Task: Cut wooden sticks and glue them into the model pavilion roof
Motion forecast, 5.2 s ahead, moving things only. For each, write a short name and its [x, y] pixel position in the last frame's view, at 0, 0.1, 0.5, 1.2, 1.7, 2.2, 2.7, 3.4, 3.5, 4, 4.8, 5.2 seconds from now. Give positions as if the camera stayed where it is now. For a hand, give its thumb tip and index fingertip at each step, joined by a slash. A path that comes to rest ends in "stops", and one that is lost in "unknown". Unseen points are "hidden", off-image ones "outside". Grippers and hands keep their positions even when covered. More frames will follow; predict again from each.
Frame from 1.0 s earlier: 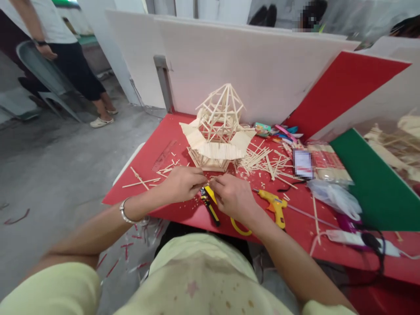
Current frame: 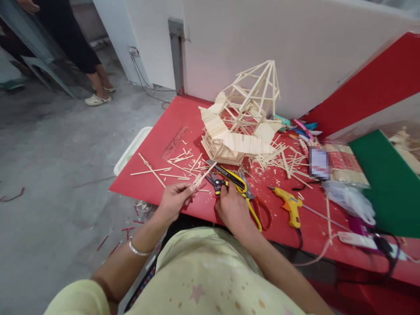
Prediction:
thin wooden stick: [201, 179] [198, 178] [195, 177] [199, 175] [203, 178] [207, 185] [207, 193] [184, 178] [186, 176] [197, 167] [228, 183] [242, 184]
black and yellow cutting pliers: [219, 186] [218, 187] [218, 191] [213, 193] [213, 191] [218, 195] [220, 198] [214, 196] [210, 191] [208, 178] [216, 180] [216, 180]
left hand: [196, 187]/[196, 191] [193, 186]/[193, 191] [192, 184]/[193, 188] [195, 182]/[197, 182] [198, 182]/[200, 191] [205, 187]/[206, 196] [210, 194]/[210, 200] [188, 180]/[189, 179] [189, 179]/[191, 176] [196, 172]/[201, 169] [232, 186]/[233, 185] [246, 185]/[244, 184]
right hand: [224, 198]/[224, 189] [223, 200]/[222, 195] [223, 204]/[227, 180] [214, 202]/[215, 188] [213, 201]/[213, 185] [220, 205]/[216, 189] [222, 209]/[221, 198] [212, 206]/[208, 204] [209, 197]/[211, 196] [201, 186]/[214, 172] [246, 217]/[256, 201] [263, 225]/[269, 205]

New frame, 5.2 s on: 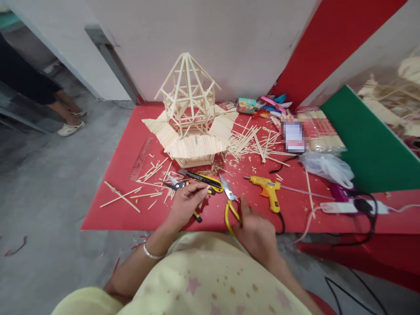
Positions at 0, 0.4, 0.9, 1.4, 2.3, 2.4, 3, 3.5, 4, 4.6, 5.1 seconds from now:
thin wooden stick: [205, 190] [210, 191] [207, 190] [199, 190] [196, 192] [194, 193] [210, 206] [198, 180] [188, 183] [182, 191] [173, 196]
scissors with yellow and red handles: [233, 203] [239, 209] [234, 207] [224, 206] [220, 206] [220, 207] [241, 200] [238, 196] stops
left hand: [207, 191]/[209, 188] [213, 192]/[218, 192] [211, 191]/[216, 192] [204, 191]/[209, 192] [197, 194]/[200, 196] [197, 193]/[200, 198] [208, 212]/[219, 211] [202, 210]/[211, 215] [190, 182]/[196, 179] [182, 187]/[185, 180] [171, 186]/[173, 178]
right hand: [242, 221]/[244, 198] [233, 215]/[236, 198] [228, 213]/[228, 192] [219, 215]/[220, 194] [216, 214]/[217, 195] [216, 215]/[216, 196] [244, 208]/[248, 195] [204, 194]/[200, 203] [190, 195]/[191, 205] [187, 206]/[185, 208] [192, 204]/[191, 206]

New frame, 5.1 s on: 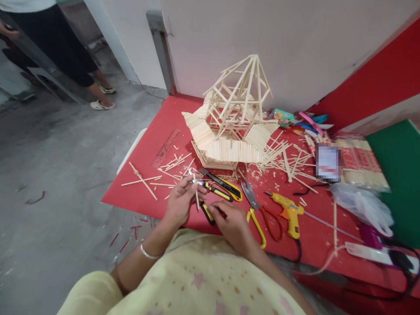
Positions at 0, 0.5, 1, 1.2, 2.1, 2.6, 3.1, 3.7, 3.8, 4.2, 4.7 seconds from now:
thin wooden stick: [197, 195] [191, 190] [193, 197] [194, 197] [195, 198] [196, 199] [196, 198] [196, 198] [196, 199] [197, 199] [237, 141]
yellow and black utility knife: [224, 185] [217, 179] [218, 202] [218, 202] [218, 203] [218, 204] [218, 204] [218, 204] [218, 204] [228, 188] [249, 200]
left hand: [198, 184]/[199, 177] [193, 189]/[197, 186] [198, 188]/[201, 187] [200, 191]/[203, 188] [202, 197]/[203, 199] [203, 196]/[204, 191] [203, 195]/[205, 190] [202, 195]/[203, 202] [202, 194]/[203, 196] [200, 188]/[202, 184] [204, 99]/[199, 93]
right hand: [212, 207]/[209, 208] [221, 184]/[223, 176] [220, 210]/[217, 195] [221, 211]/[217, 196] [222, 213]/[217, 199] [222, 215]/[217, 200] [221, 214]/[217, 199] [221, 214]/[216, 200] [222, 209]/[219, 195] [210, 203]/[208, 196] [230, 165]/[223, 156]

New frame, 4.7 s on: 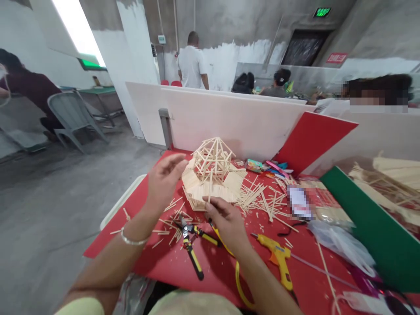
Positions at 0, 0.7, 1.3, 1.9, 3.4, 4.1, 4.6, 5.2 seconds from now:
thin wooden stick: [211, 186] [215, 163] [217, 159] [217, 159] [216, 158] [217, 160] [217, 166] [216, 163]
left hand: [188, 163]/[186, 159] [218, 152]/[205, 145] [220, 148]/[207, 143] [221, 145]/[207, 143] [220, 146]/[209, 144] [212, 167]/[210, 176] unknown
right hand: [206, 204]/[203, 198] [210, 175]/[210, 176] [213, 171]/[214, 171] [213, 172]/[215, 168] [215, 172]/[216, 168] [216, 172]/[216, 169] [217, 185]/[217, 178] [277, 272]/[278, 268]

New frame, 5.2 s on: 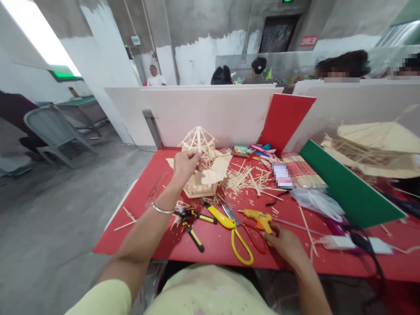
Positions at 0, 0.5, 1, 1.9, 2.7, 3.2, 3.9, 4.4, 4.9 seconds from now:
yellow hot glue gun: [261, 220] [250, 151] [224, 118] [222, 122] [221, 123] [220, 122] [217, 127] [210, 133] [210, 133]
right hand: [265, 232]/[266, 231] [251, 166]/[257, 152] [219, 133]/[230, 121] [224, 132]/[234, 119] [223, 133]/[232, 122] [225, 133]/[231, 121] [224, 139]/[229, 129] [222, 141]/[222, 131] [223, 142]/[222, 133]

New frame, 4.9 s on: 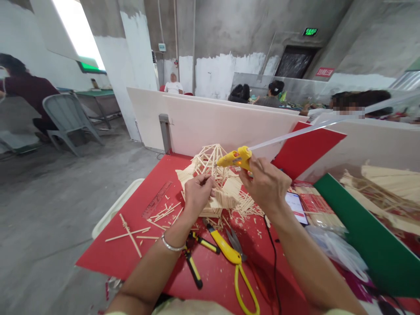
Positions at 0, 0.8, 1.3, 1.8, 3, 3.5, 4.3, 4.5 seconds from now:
yellow hot glue gun: [238, 158] [256, 162] [262, 212] [267, 247] [266, 244] stops
right hand: [247, 168]/[248, 158] [252, 174]/[267, 166] unknown

